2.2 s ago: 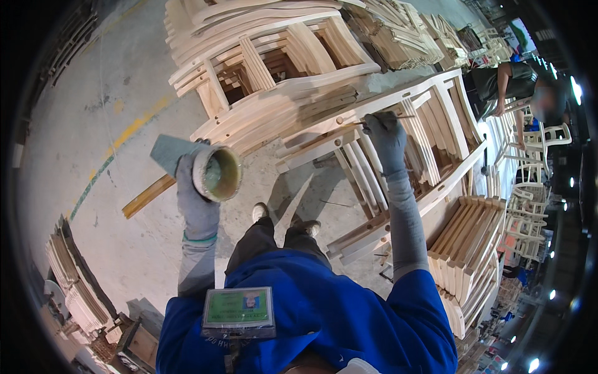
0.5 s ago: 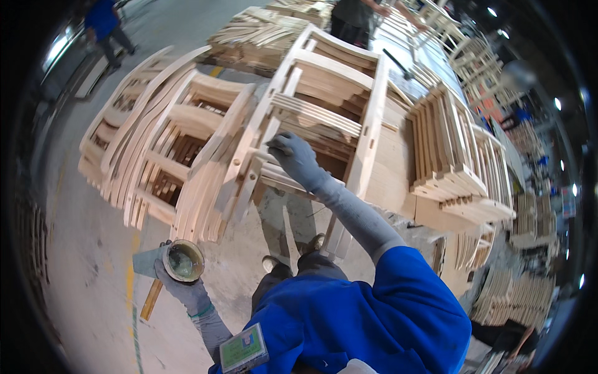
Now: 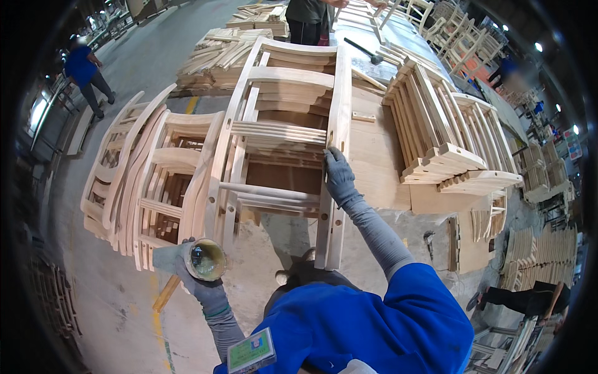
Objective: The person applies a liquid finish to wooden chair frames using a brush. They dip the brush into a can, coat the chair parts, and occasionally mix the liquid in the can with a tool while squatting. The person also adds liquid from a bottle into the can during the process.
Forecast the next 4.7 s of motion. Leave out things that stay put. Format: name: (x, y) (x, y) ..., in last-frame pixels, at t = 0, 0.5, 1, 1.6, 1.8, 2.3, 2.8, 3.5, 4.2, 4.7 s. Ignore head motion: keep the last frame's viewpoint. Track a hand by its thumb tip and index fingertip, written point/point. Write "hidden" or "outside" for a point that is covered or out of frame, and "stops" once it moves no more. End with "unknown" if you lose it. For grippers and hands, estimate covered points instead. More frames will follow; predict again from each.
round can with flat grey handle: (204, 261) (211, 252) (217, 244) (203, 222) (199, 206) (273, 223) (366, 361) outside outside outside
flat yellowish wooden stick: (168, 291) (167, 285) (170, 278) (155, 247) (151, 224) (260, 188) (396, 340) outside outside outside
thin applicator stick: (328, 168) (320, 175) (312, 132) (314, 139) hidden hidden hidden hidden hidden hidden
left hand: (177, 260)/(185, 242) (180, 250)/(190, 233) (187, 243)/(195, 226) (176, 213)/(187, 200) (173, 196)/(187, 183) (275, 223)/(281, 197) (378, 357)/(388, 351) outside outside outside
right hand: (329, 164)/(326, 149) (321, 163)/(318, 150) (311, 150)/(307, 139) (318, 145)/(315, 138) (327, 149)/(319, 133) (294, 227)/(299, 208) (398, 352)/(399, 340) outside outside outside

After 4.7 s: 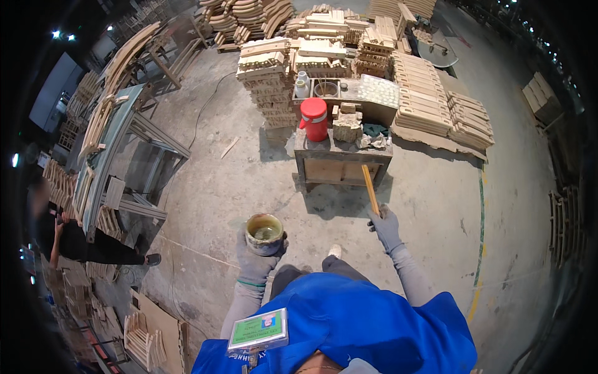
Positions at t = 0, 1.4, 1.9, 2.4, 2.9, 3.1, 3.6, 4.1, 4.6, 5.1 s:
round can with flat grey handle: (264, 234) (256, 122) (251, 141) (245, 138) (232, 138) (227, 128) (207, 134) (194, 142) (187, 159) (184, 173)
flat yellowish wooden stick: (372, 194) (359, 79) (359, 90) stops
plastic bottle of amber liquid: (301, 89) (301, 89) (303, 91) (286, 41) (261, 57) (248, 39) (186, 27) (150, 36) (119, 65) (108, 88)
left hand: (253, 230)/(266, 221) (262, 117)/(252, 121) (236, 141)/(249, 138) (229, 142)/(241, 132) (232, 133)/(227, 137) (231, 125)/(219, 126) (184, 148)/(193, 128) (170, 160)/(176, 136) (164, 178)/(169, 156) (163, 194)/(165, 174)
right hand: (369, 212)/(374, 206) (348, 91)/(357, 83) (299, 101)/(305, 91) (301, 24)/(303, 19) (270, 68)/(266, 53) (256, 42)/(242, 29) (187, 22)/(175, 25) (154, 43)/(143, 46) (127, 73)/(116, 80) (118, 87)/(108, 100)

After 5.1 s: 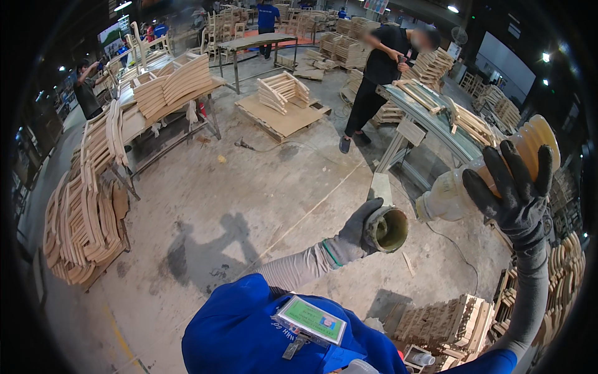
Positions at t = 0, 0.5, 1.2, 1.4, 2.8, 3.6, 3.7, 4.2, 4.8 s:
round can with flat grey handle: (386, 229) (385, 232) (388, 234) (390, 235) (398, 241) (394, 244) (394, 246) (395, 248) (411, 253)
plastic bottle of amber liquid: (486, 172) (484, 179) (487, 186) (484, 185) (491, 205) (489, 209) (489, 211) (478, 240) (465, 271)
left hand: (377, 200)/(393, 209) (376, 201)/(394, 210) (378, 204)/(397, 214) (381, 204)/(399, 215) (389, 229)/(403, 221) (381, 223)/(398, 221) (383, 226)/(398, 223) (385, 216)/(405, 225) (402, 223)/(421, 232)
right hand: (485, 182)/(472, 173) (484, 190)/(470, 178) (470, 192)/(458, 183) (469, 190)/(454, 179) (473, 212)/(466, 202) (473, 217)/(470, 203) (474, 218)/(471, 205) (487, 242)/(483, 222) (470, 291)/(479, 255)

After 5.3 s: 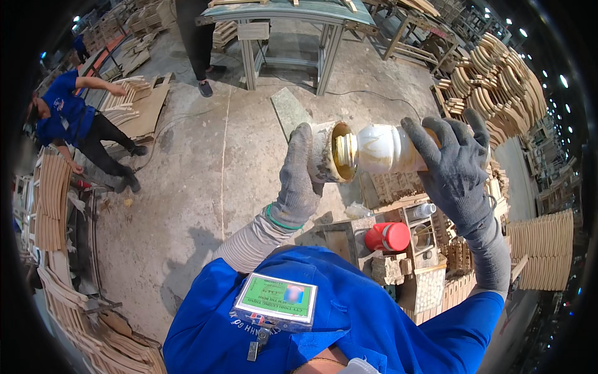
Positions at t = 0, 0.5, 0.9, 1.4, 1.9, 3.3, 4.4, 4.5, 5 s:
round can with flat grey handle: (333, 152) (351, 164) (345, 177) (338, 174) (327, 175) (367, 176) (358, 175) stops
plastic bottle of amber liquid: (406, 149) (400, 188) (451, 202) (433, 212) (417, 214) stops
white plastic bottle: (422, 211) (422, 211) (422, 211) (422, 211) (429, 209) (469, 184) (430, 160) stops
left hand: (298, 134)/(327, 121) (332, 142)/(348, 139) (325, 154)/(345, 154) (332, 162)/(333, 155) (313, 160)/(326, 156) (348, 142)/(373, 147) (344, 175)/(347, 145) (344, 178)/(347, 144) (350, 179)/(352, 145)
right hand: (427, 164)/(411, 123) (413, 221)/(394, 177) (440, 221)/(444, 195) (420, 213)/(432, 210) (416, 220)/(430, 210) (456, 189)/(478, 173) (443, 164)/(440, 155) (443, 163)/(438, 155) (443, 159)/(440, 151)

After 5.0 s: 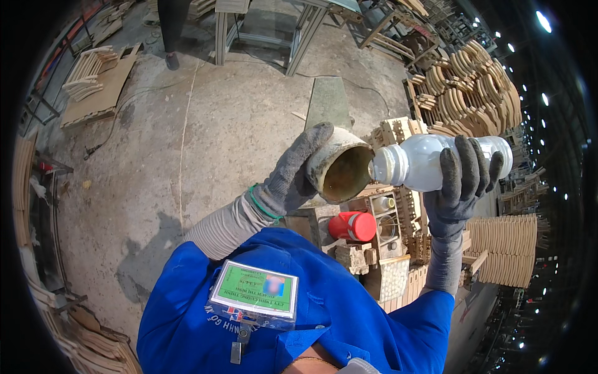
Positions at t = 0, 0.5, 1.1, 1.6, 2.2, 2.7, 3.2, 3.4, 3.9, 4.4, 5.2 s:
round can with flat grey handle: (340, 166) (340, 165) (352, 157) (366, 148) (408, 157) (365, 159) (316, 170) (258, 217) (95, 317) (78, 320) hidden
white plastic bottle: (442, 162) (439, 158) (408, 164) (407, 169) (412, 191) (427, 208) (390, 204) hidden hidden hidden hidden
left hand: (331, 170)/(335, 132) (314, 129)/(342, 133) (314, 121)/(345, 131) (317, 103)/(355, 121) (359, 115)/(379, 132) (296, 139)/(314, 137) (240, 163)/(260, 156) (212, 187)/(228, 174) (118, 271)/(110, 262) (93, 313)/(90, 303) (44, 256)/(44, 249)
right hand: (434, 159)/(440, 152) (432, 153)/(454, 144) (388, 177)/(424, 145) (405, 177)/(430, 158) (404, 205)/(427, 171) (420, 204)/(436, 205) (393, 209)/(405, 211) (398, 198)/(408, 199) (245, 184)/(250, 170) (141, 180)/(146, 180) (85, 148)/(87, 149)

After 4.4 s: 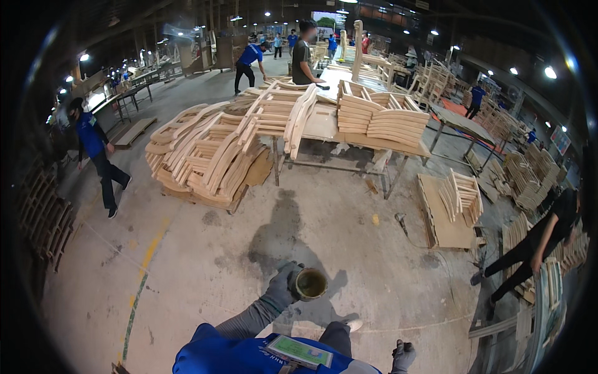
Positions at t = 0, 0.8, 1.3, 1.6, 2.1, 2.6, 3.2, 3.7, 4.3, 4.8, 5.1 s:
round can with flat grey handle: (308, 283) (364, 189) (365, 165) (383, 163) (388, 185) (372, 211) (370, 223) (376, 229) stops
left hand: (288, 264)/(298, 265) (340, 190)/(344, 190) (363, 175)/(362, 174) (382, 168)/(382, 169) (385, 188)/(386, 191) (368, 214)/(367, 216) (365, 227)/(366, 227) (378, 217)/(378, 218) (389, 184)/(394, 180) (385, 179)/(388, 175) (360, 189)/(359, 186)
right hand: (401, 341)/(399, 344) (418, 248)/(416, 249) (407, 224)/(406, 226) (413, 224)/(412, 226) (405, 227)/(405, 231) (393, 223)/(395, 224) (392, 225)/(394, 224) (395, 229)/(396, 232) (394, 226)/(395, 228) stops

